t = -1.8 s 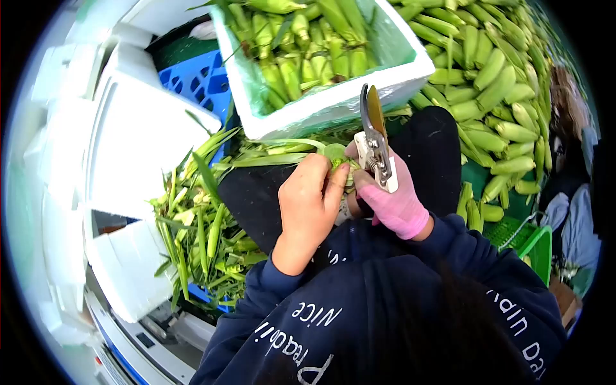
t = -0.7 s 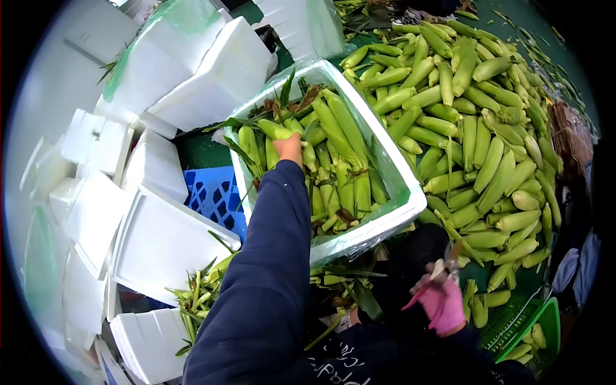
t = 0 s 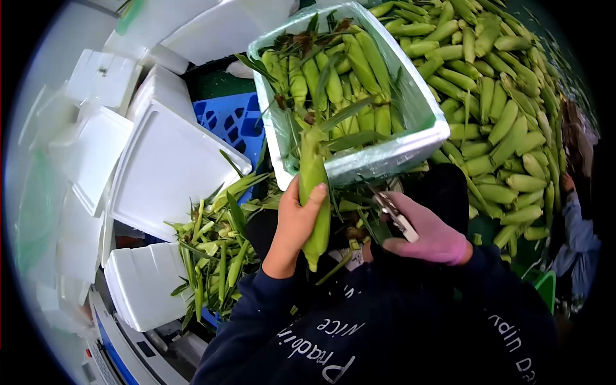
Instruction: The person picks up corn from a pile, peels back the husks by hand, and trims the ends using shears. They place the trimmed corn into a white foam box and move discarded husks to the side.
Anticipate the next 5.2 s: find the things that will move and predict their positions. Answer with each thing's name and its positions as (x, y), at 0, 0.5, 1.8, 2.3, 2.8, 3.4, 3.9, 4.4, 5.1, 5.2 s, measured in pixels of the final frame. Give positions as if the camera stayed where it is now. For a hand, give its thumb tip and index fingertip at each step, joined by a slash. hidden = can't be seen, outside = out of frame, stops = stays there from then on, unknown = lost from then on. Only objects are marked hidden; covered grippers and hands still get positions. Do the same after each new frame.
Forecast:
pruning shears with pink handles: (395, 216) (372, 243) (411, 219) (409, 222) (405, 214) (416, 220) (378, 230) (370, 252) (358, 243) (349, 241)
green ear of corn with leaves: (314, 197) (326, 249) (541, 334) hidden hidden hidden hidden hidden hidden hidden
plump ear of corn with long leaves: (297, 82) (297, 82) (297, 82) (297, 82) (302, 75) (329, 227) (343, 211) (308, 249) (266, 224) (282, 224)
left hand: (321, 184)/(318, 180) (338, 262)/(331, 236) (539, 339)/(566, 296) (300, 99)/(298, 97) (309, 84)/(312, 91) (302, 187)/(352, 183) (353, 226)/(331, 206) (329, 257)/(318, 230) (220, 215)/(240, 207) (237, 214)/(259, 206)
right hand: (389, 246)/(379, 200) (378, 257)/(376, 232) (420, 221)/(400, 219) (414, 218)/(401, 216) (412, 215)/(398, 213) (405, 242)/(401, 216) (373, 252)/(373, 217) (369, 279)/(363, 262) (359, 260)/(360, 221) (351, 252)/(352, 215)

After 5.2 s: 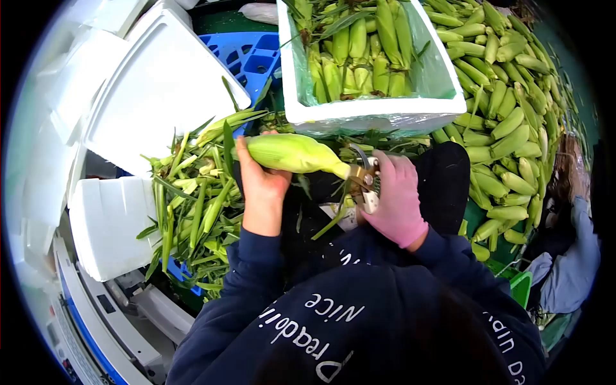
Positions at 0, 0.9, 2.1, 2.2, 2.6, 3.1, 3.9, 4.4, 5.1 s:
pruning shears with pink handles: (367, 183) (379, 197) (394, 152) (406, 168) (423, 189) (418, 174) (493, 139) (576, 143) (416, 202)
plump ear of corn with long leaves: (291, 154) (321, 165) (345, 193) (376, 201) (393, 212) (407, 189) (456, 171) (558, 107) hidden
left hand: (238, 138)/(264, 132) (285, 148)/(308, 145) (358, 215)/(346, 144) (374, 219)/(372, 149) (395, 235)/(407, 179) (401, 198)/(388, 158) (418, 134)/(427, 114) (343, 74)/(345, 61) (358, 38)/(338, 26)
right hand: (365, 197)/(377, 153) (375, 214)/(375, 191) (377, 181)/(373, 174) (392, 194)/(389, 186) (418, 212)/(407, 206) (412, 193)/(409, 168) (482, 153)/(471, 118) (564, 134)/(565, 125) (411, 218)/(401, 212)

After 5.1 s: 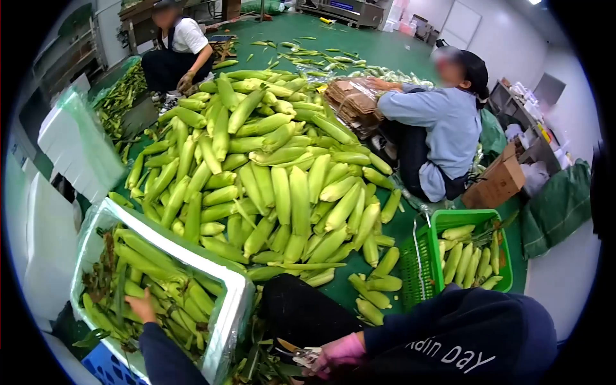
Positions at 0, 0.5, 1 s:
pruning shears with pink handles: (306, 356) (260, 369) outside
long ear of corn with brown silk: (142, 296) outside outside
left hand: (143, 288)/(126, 293) outside outside
right hand: (317, 369)/(309, 371) outside/(259, 378) outside

